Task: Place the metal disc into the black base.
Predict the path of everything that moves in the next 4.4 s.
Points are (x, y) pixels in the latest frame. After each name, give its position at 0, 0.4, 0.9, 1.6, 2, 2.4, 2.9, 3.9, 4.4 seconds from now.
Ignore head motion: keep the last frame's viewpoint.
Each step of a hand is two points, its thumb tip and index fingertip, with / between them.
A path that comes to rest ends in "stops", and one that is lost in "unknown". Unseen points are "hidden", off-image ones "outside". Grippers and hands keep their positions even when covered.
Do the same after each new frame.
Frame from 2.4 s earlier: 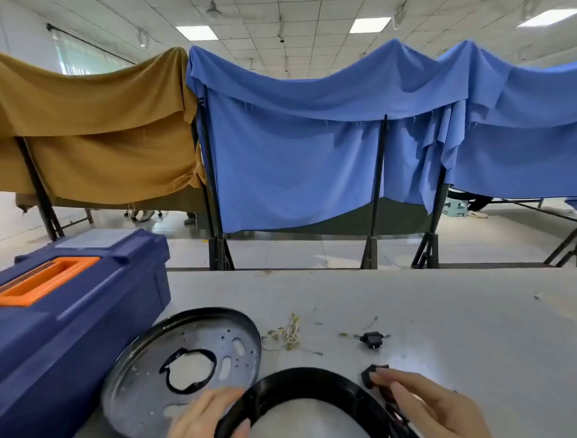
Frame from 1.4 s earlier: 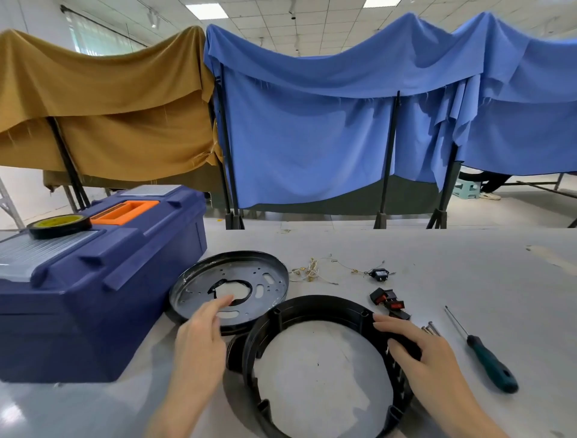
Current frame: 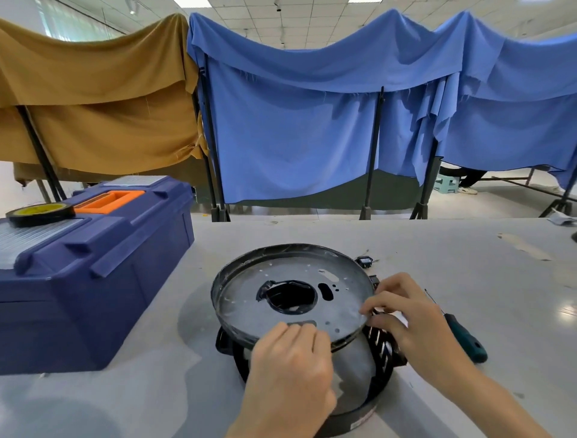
round perforated metal disc: (293, 294) (313, 315) (308, 320) (284, 309) stops
black ring-shaped base: (311, 361) (311, 361) (310, 352) (290, 339) stops
long silver screw: hidden hidden hidden hidden hidden hidden hidden (400, 304) (384, 314)
left hand: (308, 364)/(314, 366) (364, 370)/(357, 388) (368, 410)/(358, 395) (357, 432)/(325, 381) (348, 420)/(327, 384) (356, 421)/(328, 368) (342, 387)/(329, 366) (342, 386)/(330, 373) (339, 327)/(335, 312)
right hand: (373, 320)/(361, 320) (398, 344)/(394, 341) (393, 345)/(376, 296) (366, 334)/(359, 289) (367, 333)/(359, 288) (422, 310)/(412, 303) (405, 308)/(404, 305) (403, 300)/(406, 310) (355, 317)/(360, 324)

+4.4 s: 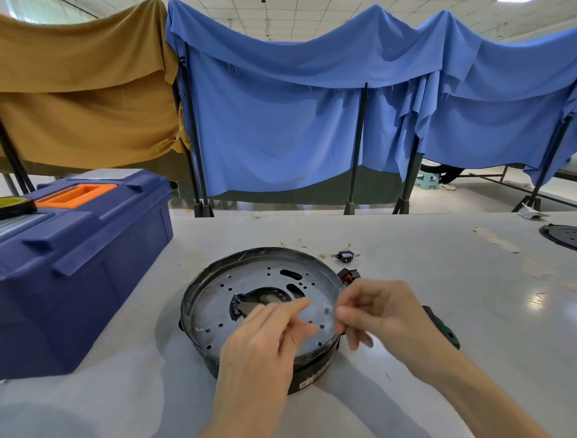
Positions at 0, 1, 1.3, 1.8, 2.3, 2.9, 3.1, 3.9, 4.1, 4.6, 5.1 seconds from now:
round perforated metal disc: (262, 305) (263, 306) (263, 306) (264, 306) (263, 306) (263, 306) (264, 307) (251, 296) (252, 298) (260, 304) (256, 300)
long silver screw: (363, 307) (317, 337) (319, 336) (320, 335) hidden hidden hidden (318, 331) (319, 336) (321, 338) (322, 339)
left hand: (316, 321)/(313, 307) (312, 311)/(313, 314) (317, 310)/(317, 314) (322, 311)/(318, 318) (317, 318)/(319, 323) (337, 351)/(321, 336) (336, 342)/(320, 338) (319, 313)/(300, 333) (320, 319)/(300, 342) (328, 330)/(305, 350) (322, 324)/(302, 345)
right hand: (334, 311)/(338, 318) (338, 307)/(340, 293) (339, 308)/(340, 285) (339, 307)/(339, 284) (340, 308)/(338, 284) (343, 300)/(338, 284) (352, 296)/(349, 289) (345, 312)/(344, 299) stops

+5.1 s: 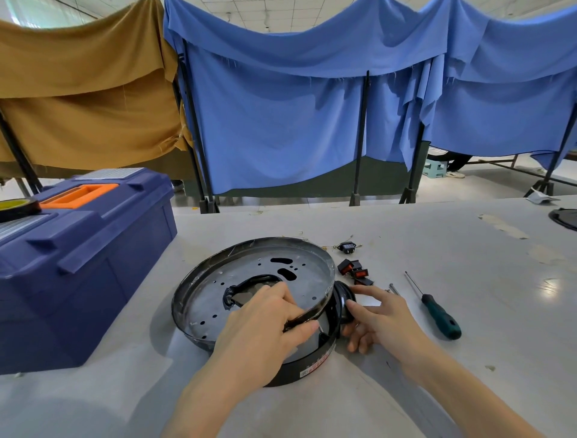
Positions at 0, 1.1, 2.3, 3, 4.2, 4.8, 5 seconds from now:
round perforated metal disc: (253, 292) (254, 292) (262, 297) (266, 297) (263, 299) (280, 292) (277, 295)
left hand: (319, 314)/(300, 334) (321, 312)/(303, 331) (332, 324)/(318, 331) (338, 325)/(320, 326) (338, 322)/(319, 329) (342, 330)/(327, 325) (347, 346)/(335, 320)
right hand: (345, 302)/(344, 289) (321, 326)/(320, 332) (344, 322)/(337, 319) (351, 303)/(349, 288) (354, 306)/(350, 293) (349, 306)/(344, 296) (347, 307)/(343, 294)

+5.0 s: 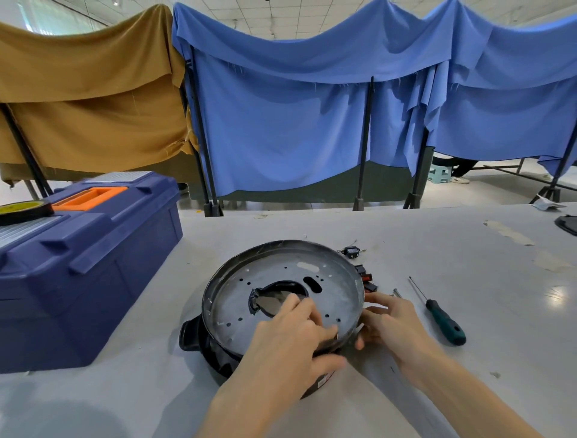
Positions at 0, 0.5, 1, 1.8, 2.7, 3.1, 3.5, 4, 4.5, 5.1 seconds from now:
round perforated metal disc: (282, 298) (271, 311) (271, 312) (266, 313) (270, 302) (268, 299) (269, 294) (266, 286) (252, 273) (253, 273)
black ring-shaped base: (270, 340) (271, 340) (272, 341) (270, 339) (274, 330) (272, 325) (274, 322) (273, 315) (266, 303) (267, 304)
left hand: (351, 350)/(339, 324) (351, 415)/(315, 386) (333, 363)/(319, 346) (336, 359)/(322, 337) (327, 348)/(344, 296) (325, 335)/(334, 281) (304, 420)/(318, 346) (307, 336)/(319, 293) (304, 318)/(302, 255) (303, 324)/(302, 261)
right hand: (351, 311)/(347, 298) (353, 309)/(350, 295) (348, 311)/(342, 319) (355, 311)/(348, 322) (358, 304)/(350, 317) (356, 297)/(350, 311) (358, 295)/(351, 308) (361, 280)/(348, 298) (408, 308)/(401, 309) (399, 308)/(392, 315)

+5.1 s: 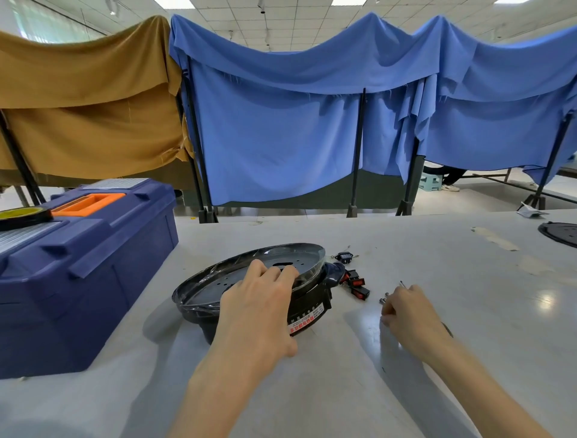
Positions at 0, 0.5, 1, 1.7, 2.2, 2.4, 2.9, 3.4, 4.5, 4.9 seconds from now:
round perforated metal disc: (250, 277) (246, 261) (242, 225) (241, 223) (242, 223) (242, 224) (242, 226) (237, 272) (258, 303) (259, 305)
black ring-shaped base: (263, 307) (260, 284) (251, 263) (250, 262) (251, 262) (252, 262) (252, 264) (254, 296) (264, 332) (265, 334)
small silver fastener: hidden (341, 286) (301, 266) (288, 251) hidden hidden hidden hidden hidden hidden
left hand: (298, 326)/(298, 265) (290, 307)/(285, 251) (281, 265)/(264, 220) (283, 261)/(266, 220) (286, 264)/(268, 221) (288, 262)/(269, 221) (294, 266)/(271, 228) (300, 309)/(286, 255) (302, 348)/(318, 308) (302, 350)/(319, 312)
right hand: (390, 312)/(384, 318) (346, 293)/(346, 294) (307, 271)/(305, 268) (292, 249)/(294, 246) (292, 249)/(296, 244) (290, 253)/(293, 248) (292, 275)/(290, 254) (329, 286)/(310, 299) (327, 343)/(335, 344) (334, 335)/(348, 341)

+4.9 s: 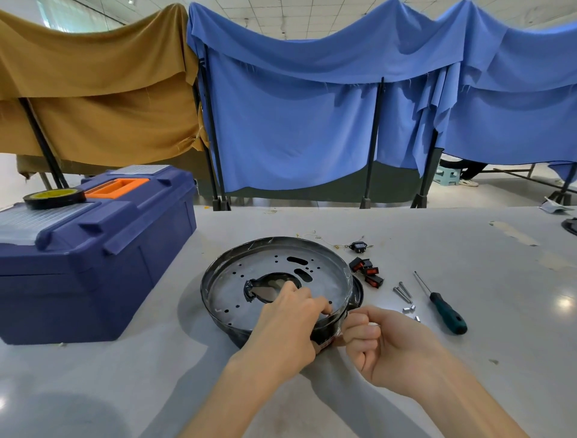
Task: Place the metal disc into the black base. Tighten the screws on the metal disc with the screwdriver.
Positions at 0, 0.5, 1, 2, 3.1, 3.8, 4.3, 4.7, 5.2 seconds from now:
round perforated metal disc: (277, 286) (276, 287) (276, 287) (280, 317) stops
black ring-shaped base: (282, 313) (282, 313) (280, 314) (284, 344) stops
teal-handled screwdriver: (442, 307) (442, 307) (442, 307) (442, 307) (372, 254) (363, 241) (359, 254) (357, 257) (351, 258)
left hand: (316, 331)/(333, 295) (356, 335)/(328, 272) (320, 318)/(328, 297) (353, 357)/(341, 326) (352, 357)/(343, 326) (351, 355)/(342, 325) (351, 356)/(341, 325) (351, 355)/(343, 324) (352, 353)/(345, 321)
right hand: (348, 317)/(363, 320) (366, 304)/(363, 310) (341, 272)/(351, 264) (385, 271)/(376, 271) (366, 270)/(362, 252) (364, 220)/(359, 214) (360, 232)/(351, 227) (358, 234)/(350, 228) (346, 238)/(339, 214)

